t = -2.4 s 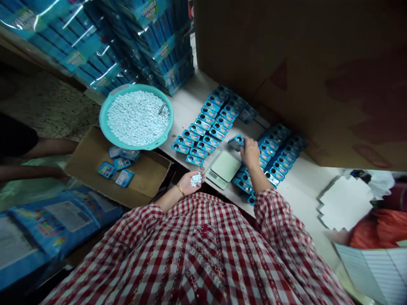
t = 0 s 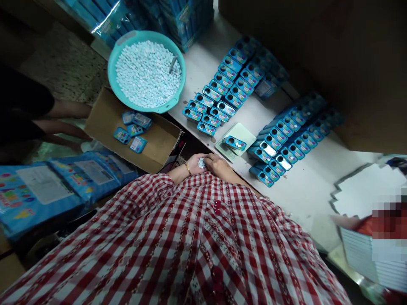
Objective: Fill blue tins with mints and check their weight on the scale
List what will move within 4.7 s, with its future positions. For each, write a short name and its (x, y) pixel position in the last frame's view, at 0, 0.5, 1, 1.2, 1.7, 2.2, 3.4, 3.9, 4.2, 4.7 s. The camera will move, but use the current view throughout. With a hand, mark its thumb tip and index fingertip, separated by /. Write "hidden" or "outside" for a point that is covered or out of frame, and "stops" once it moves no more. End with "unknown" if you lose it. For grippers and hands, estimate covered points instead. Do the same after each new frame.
handful of white mints: (202, 163) (205, 163) (209, 159) (208, 159) (206, 159) (205, 158) (203, 157) (202, 155) (198, 158) (206, 156)
blue mint tin: (235, 143) (235, 143) (235, 143) (235, 143) (235, 143) (235, 143) (235, 143) (254, 115) (264, 91) (266, 88)
left hand: (208, 156)/(209, 155) (211, 156)/(212, 157) (212, 153)/(217, 153) (210, 153)/(215, 153) (209, 152)/(214, 152) (207, 152)/(213, 151) (206, 151)/(211, 150) (204, 150)/(209, 147) (201, 151)/(205, 147) (209, 150)/(214, 148)
right hand: (206, 164)/(202, 162) (208, 165)/(205, 165) (233, 143)/(230, 141) (239, 141)/(235, 142) (248, 149)/(246, 148) (242, 147)/(239, 146) (246, 148)/(255, 136) (255, 123)/(258, 114) (269, 99)/(271, 90) (258, 159)/(257, 158)

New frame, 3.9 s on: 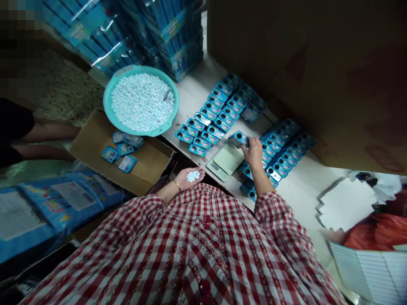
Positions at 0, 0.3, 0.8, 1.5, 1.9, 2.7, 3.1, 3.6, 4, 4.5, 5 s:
handful of white mints: (193, 176) (190, 179) (197, 177) (196, 180) (193, 182) (210, 169) (198, 173) (194, 173) (191, 174) (192, 172) hidden
blue mint tin: (240, 139) (247, 118) stops
blue mint tin: hidden hidden (246, 171) (229, 163) (229, 163) (229, 163) (229, 163) (229, 163) (230, 162) (227, 162) (246, 123)
left hand: (196, 170)/(200, 168) (192, 172)/(196, 168) (200, 171)/(205, 168) (198, 172)/(203, 171) (199, 174)/(201, 173) (213, 164)/(219, 162) (201, 166)/(208, 164) (197, 167)/(203, 165) stops
right hand: (242, 145)/(243, 137) (252, 124)/(253, 117) (247, 178)/(246, 177) (208, 180)/(205, 172) (199, 184)/(196, 182) (225, 165)/(222, 164) (238, 166)/(234, 163) (235, 163)/(232, 161) (239, 167)/(241, 159) (224, 168)/(227, 157) (208, 182)/(207, 179)

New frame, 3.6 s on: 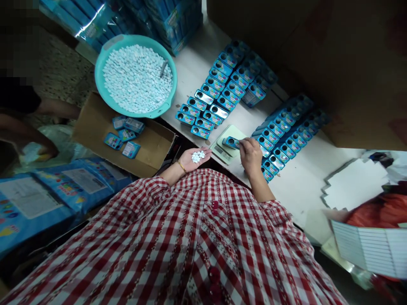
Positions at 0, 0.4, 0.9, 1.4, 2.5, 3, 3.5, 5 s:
handful of white mints: (198, 156) (195, 157) (196, 155) hidden (197, 158) (204, 160) (199, 157) (218, 145)
blue mint tin: (233, 143) (235, 143) (232, 143) (253, 100) stops
blue mint tin: hidden hidden hidden hidden (256, 148) (240, 148) (237, 147) (231, 143)
right hand: (240, 144)/(237, 142) (244, 148)/(247, 140) (229, 150)/(232, 138) (212, 164)/(211, 161) (258, 147)/(258, 144) (243, 152)/(240, 150) (254, 156)/(256, 149) (228, 155)/(217, 147)

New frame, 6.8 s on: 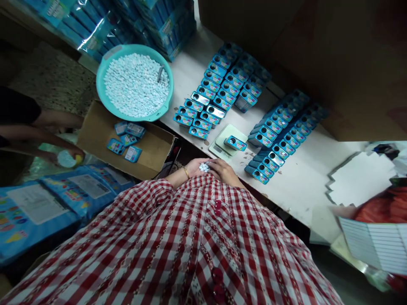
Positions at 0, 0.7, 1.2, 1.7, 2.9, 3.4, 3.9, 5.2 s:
handful of white mints: (204, 167) (206, 160) (213, 148) (206, 146) hidden (217, 152) (210, 154) (226, 145)
blue mint tin: (235, 143) (236, 144) (231, 147) (242, 127) (243, 106) stops
blue mint tin: hidden hidden hidden hidden (259, 150) (246, 151) (248, 152) (243, 148)
left hand: (208, 160)/(215, 159) (208, 153)/(215, 153) (215, 140)/(221, 138) (208, 140)/(213, 138) (224, 142)/(227, 139) (222, 147)/(226, 147) (212, 147)/(218, 146) (230, 138)/(235, 138)
right hand: (210, 170)/(207, 164) (235, 153)/(242, 142) (236, 154)/(233, 142) (246, 133)/(251, 125) (262, 156)/(262, 155) (246, 157)/(247, 152) (259, 162)/(265, 154) (240, 155)/(235, 146)

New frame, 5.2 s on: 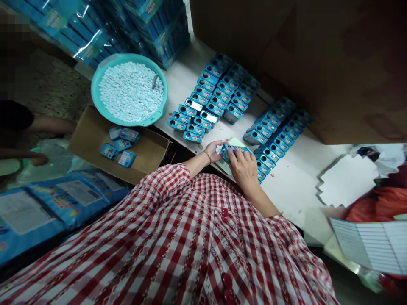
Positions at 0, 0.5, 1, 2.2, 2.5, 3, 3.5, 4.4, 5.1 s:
handful of white mints: (219, 149) (217, 150) (202, 156) (212, 157) (215, 160) (217, 160) (202, 156) (202, 156) (194, 154)
blue mint tin: (234, 152) (239, 154) (239, 153) (239, 153) (239, 153) (239, 153) (239, 153) (238, 152) (230, 119)
left hand: (223, 142)/(228, 142) (218, 143)/(223, 142) (204, 149)/(209, 148) (214, 151)/(219, 151) (219, 154)/(224, 154) (221, 154)/(228, 155) (205, 151)/(212, 148) (205, 150)/(211, 148) (197, 148)/(202, 145)
right hand: (231, 158)/(227, 150) (240, 159)/(242, 150) (246, 161)/(254, 151) (223, 159)/(220, 152) (222, 160)/(218, 156) (236, 154)/(234, 152) (252, 156)/(250, 155) (239, 157)/(243, 149) (251, 138)/(250, 135)

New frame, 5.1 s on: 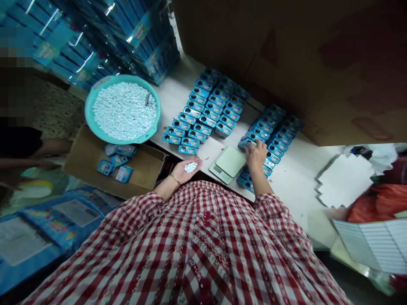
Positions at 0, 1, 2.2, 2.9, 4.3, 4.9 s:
handful of white mints: (190, 167) (196, 180) (212, 170) (198, 171) (213, 168) (195, 182)
blue mint tin: (247, 144) (234, 162) stops
left hand: (193, 161)/(198, 157) (201, 172)/(208, 171) (216, 164)/(222, 163) (200, 165)/(206, 162) (216, 162)/(224, 160) (199, 175)/(206, 172)
right hand: (245, 146)/(245, 143) (200, 183)/(196, 178) (228, 166)/(225, 165) (250, 165)/(246, 164) (233, 161)/(230, 159) (203, 183)/(199, 179)

